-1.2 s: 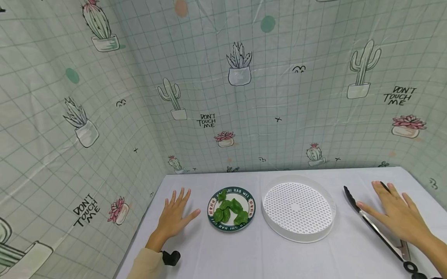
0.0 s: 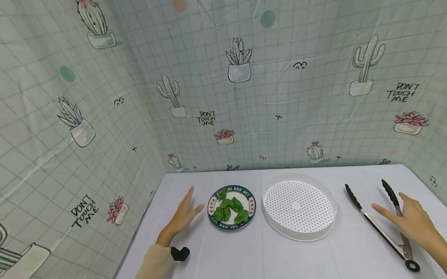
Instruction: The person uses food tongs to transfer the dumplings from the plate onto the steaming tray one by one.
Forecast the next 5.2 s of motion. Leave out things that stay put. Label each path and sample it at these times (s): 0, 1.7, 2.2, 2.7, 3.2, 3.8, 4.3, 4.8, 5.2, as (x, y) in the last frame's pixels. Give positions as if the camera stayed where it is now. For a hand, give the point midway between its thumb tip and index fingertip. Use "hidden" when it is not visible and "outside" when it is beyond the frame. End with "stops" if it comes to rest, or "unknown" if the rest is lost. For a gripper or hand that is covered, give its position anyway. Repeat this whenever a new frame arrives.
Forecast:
black and steel food tongs: (376, 227) hidden (364, 210) (334, 210) (304, 219) (272, 233) (266, 241) (260, 239) (259, 238)
left hand: (200, 194) (212, 200) stops

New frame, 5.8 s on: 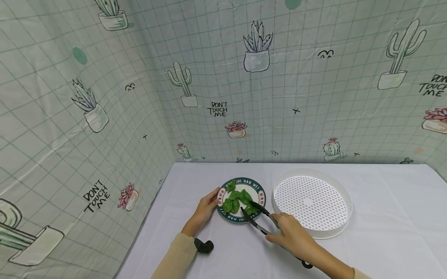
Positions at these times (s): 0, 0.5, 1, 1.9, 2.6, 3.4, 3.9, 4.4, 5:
black and steel food tongs: (267, 234) (268, 233) (272, 227) (308, 207) (307, 206) (300, 203) (275, 214) (266, 220) (263, 220)
green leaf-like dumpling: (251, 209) (250, 208) (252, 202) (289, 183) (293, 186) stops
right hand: (269, 226) (269, 224) (272, 217) (306, 199) (308, 199) (300, 195) (278, 205) (268, 212) (265, 214)

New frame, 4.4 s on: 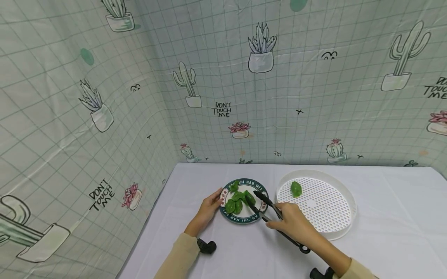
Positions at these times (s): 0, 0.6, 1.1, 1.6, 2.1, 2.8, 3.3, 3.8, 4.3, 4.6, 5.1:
black and steel food tongs: (269, 222) (266, 222) (267, 224) (279, 220) (305, 209) (325, 208) (330, 209) (331, 209) (325, 206) (307, 207) (275, 224)
green leaf-like dumpling: (249, 198) (249, 199) (248, 198) (255, 189) (281, 179) (304, 179) (311, 185) stops
right hand: (271, 214) (267, 216) (269, 216) (280, 210) (306, 203) (327, 202) (333, 205) (334, 204) (328, 198) (309, 198) (276, 212)

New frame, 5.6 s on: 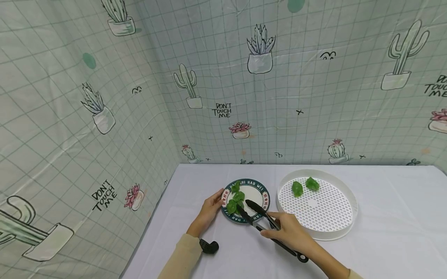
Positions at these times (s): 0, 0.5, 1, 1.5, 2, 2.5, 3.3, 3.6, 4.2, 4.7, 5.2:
black and steel food tongs: (263, 230) (261, 229) (261, 227) (268, 227) (279, 225) (300, 224) (318, 228) (318, 227) (316, 225) (298, 219) (266, 225)
green leaf-like dumpling: (240, 206) (240, 206) (239, 202) (245, 203) (253, 196) (270, 191) (288, 197) stops
right hand: (264, 220) (261, 220) (262, 218) (268, 218) (279, 215) (299, 214) (317, 218) (315, 218) (315, 215) (298, 209) (267, 215)

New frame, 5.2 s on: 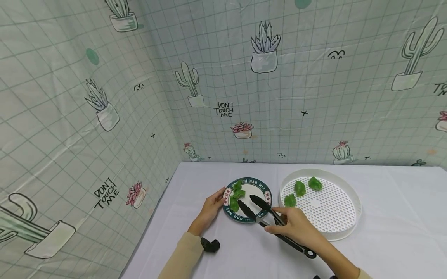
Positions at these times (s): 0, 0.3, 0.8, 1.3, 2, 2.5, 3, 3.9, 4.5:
black and steel food tongs: (267, 226) (256, 226) (250, 225) (250, 225) (256, 228) (268, 228) (289, 230) (328, 228) (331, 228)
green leaf-like dumpling: (234, 205) (234, 205) (234, 205) (235, 202) (237, 203) (247, 200) (264, 197) (301, 196) (305, 201)
right hand: (269, 216) (259, 217) (254, 216) (253, 217) (258, 219) (269, 218) (288, 219) (327, 218) (331, 219)

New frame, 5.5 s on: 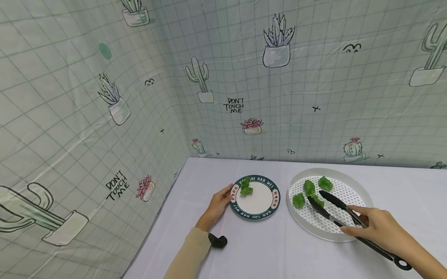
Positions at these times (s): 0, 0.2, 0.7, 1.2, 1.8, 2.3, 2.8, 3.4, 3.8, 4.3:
black and steel food tongs: (344, 226) (337, 222) (303, 213) (275, 212) (262, 211) (262, 211) (264, 210) (266, 214) stops
right hand: (343, 217) (337, 212) (304, 203) (277, 202) (267, 203) (265, 203) (266, 202) (268, 205) stops

